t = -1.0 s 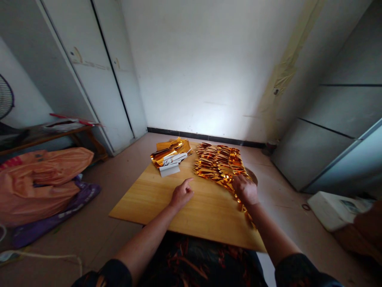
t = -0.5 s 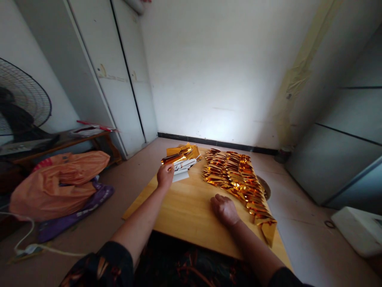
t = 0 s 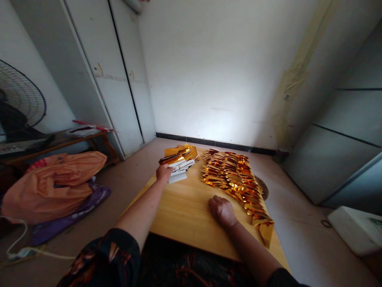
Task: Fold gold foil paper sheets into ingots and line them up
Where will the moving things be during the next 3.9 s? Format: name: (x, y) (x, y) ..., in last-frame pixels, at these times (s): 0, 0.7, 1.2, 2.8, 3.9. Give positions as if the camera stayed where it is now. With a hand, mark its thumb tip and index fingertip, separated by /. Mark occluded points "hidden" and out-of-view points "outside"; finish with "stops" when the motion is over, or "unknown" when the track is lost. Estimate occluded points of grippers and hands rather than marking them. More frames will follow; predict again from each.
gold foil paper sheet with white back: (172, 165) (172, 165) (170, 163) (202, 180) (203, 204)
left hand: (174, 168)/(173, 170) (171, 167)/(170, 170) (166, 164)/(168, 169) (199, 187)/(204, 184) (195, 214)/(200, 213)
right hand: (212, 202)/(212, 207) (212, 202)/(212, 207) (212, 202)/(212, 207) (203, 195)/(206, 179) (213, 221)/(207, 216)

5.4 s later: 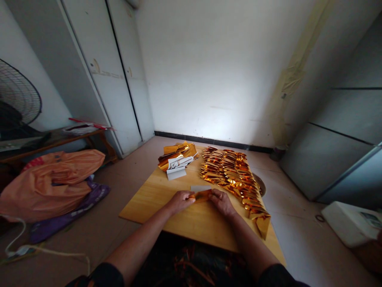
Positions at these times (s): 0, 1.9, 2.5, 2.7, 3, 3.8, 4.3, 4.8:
left hand: (193, 199)/(195, 201) (200, 194)/(199, 187) (198, 192)/(197, 187) (197, 191)/(197, 187) (197, 188)/(197, 188) (197, 190)/(200, 189) (197, 189)/(200, 188) (202, 189)/(204, 190)
right hand: (209, 195)/(206, 197) (209, 186)/(209, 186) (209, 188)/(209, 188) (210, 188)/(209, 188) (209, 188)/(209, 188) (208, 188)/(210, 182) (209, 188)/(208, 190) (211, 189)/(210, 186)

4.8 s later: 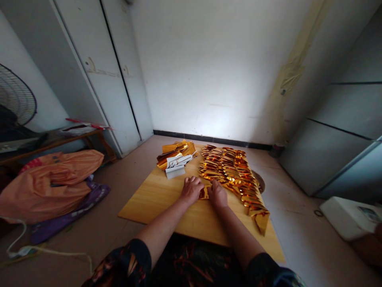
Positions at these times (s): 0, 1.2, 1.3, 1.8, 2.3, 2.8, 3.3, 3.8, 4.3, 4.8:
left hand: (201, 187)/(203, 189) (199, 197)/(203, 191) (199, 197)/(203, 191) (192, 197)/(200, 192) (192, 203)/(197, 195) (198, 202)/(200, 195) (204, 200)/(205, 197) (202, 192)/(205, 192) (201, 193)/(205, 185) (201, 195)/(206, 192)
right hand: (211, 187)/(210, 184) (203, 206)/(200, 199) (200, 208)/(199, 201) (203, 206)/(202, 204) (203, 203)/(203, 203) (205, 199)/(206, 201) (211, 200)/(212, 203) (217, 195)/(215, 196) (220, 197)/(217, 193) (218, 197)/(216, 196)

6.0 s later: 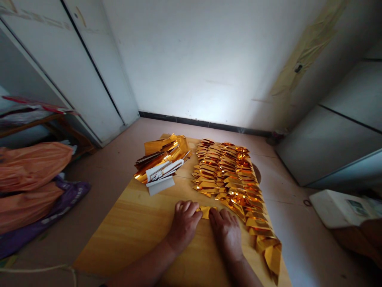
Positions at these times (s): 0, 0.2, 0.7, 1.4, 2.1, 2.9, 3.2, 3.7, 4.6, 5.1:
gold foil paper sheet with white back: (205, 212) (205, 212) (204, 211) (202, 209) (202, 209) (201, 205) (201, 206) (201, 206) (202, 212) (203, 212)
left hand: (200, 215)/(202, 215) (199, 218)/(202, 217) (192, 222)/(200, 218) (190, 221)/(200, 217) (185, 216)/(192, 218) (192, 206)/(195, 200) (194, 210)/(196, 201) (194, 209)/(195, 201) (192, 213)/(194, 212) (194, 214)/(197, 215)
right hand: (214, 214)/(211, 213) (214, 214)/(211, 212) (216, 213)/(212, 212) (209, 211)/(211, 211) (217, 209)/(211, 208) (214, 211)/(211, 207) (213, 212)/(211, 205) (214, 214)/(211, 202) (215, 217)/(211, 214) (215, 216)/(210, 213)

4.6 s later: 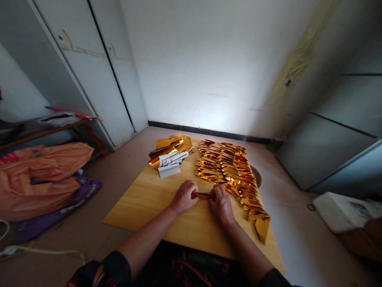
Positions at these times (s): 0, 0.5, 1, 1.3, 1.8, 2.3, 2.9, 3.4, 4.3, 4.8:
left hand: (194, 196)/(196, 194) (196, 198)/(198, 197) (197, 199)/(201, 193) (197, 202)/(200, 192) (195, 199)/(200, 197) (195, 204)/(198, 202) (196, 197)/(194, 200) (196, 197)/(193, 199) (200, 198)/(200, 199) (198, 206)/(201, 204)
right hand: (214, 199)/(210, 196) (214, 198)/(210, 195) (214, 202)/(210, 203) (216, 204)/(212, 206) (215, 203)/(211, 205) (213, 204)/(210, 207) (213, 199)/(210, 198) (215, 198)/(212, 201) stops

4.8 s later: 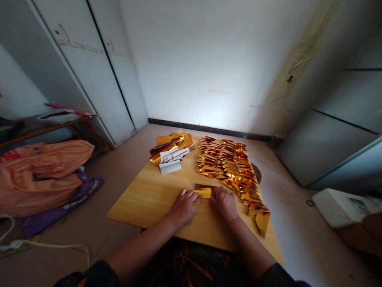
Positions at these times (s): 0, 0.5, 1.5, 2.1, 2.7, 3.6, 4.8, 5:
gold foil paper sheet with white back: (204, 191) (203, 191) (207, 194) (205, 198) (203, 198) (203, 204) (204, 199) (203, 199)
left hand: (198, 202)/(202, 199) (198, 203)/(201, 201) (199, 198)/(204, 194) (196, 203)/(200, 205) (191, 198)/(196, 188) (194, 201)/(196, 204) (197, 208)/(204, 202) (197, 207)/(203, 202)
right hand: (213, 195)/(214, 196) (210, 196)/(214, 195) (216, 198)/(215, 190) (215, 196)/(213, 198) (209, 201)/(209, 202) (215, 213)/(207, 211) (207, 195)/(206, 189) (207, 192)/(205, 188)

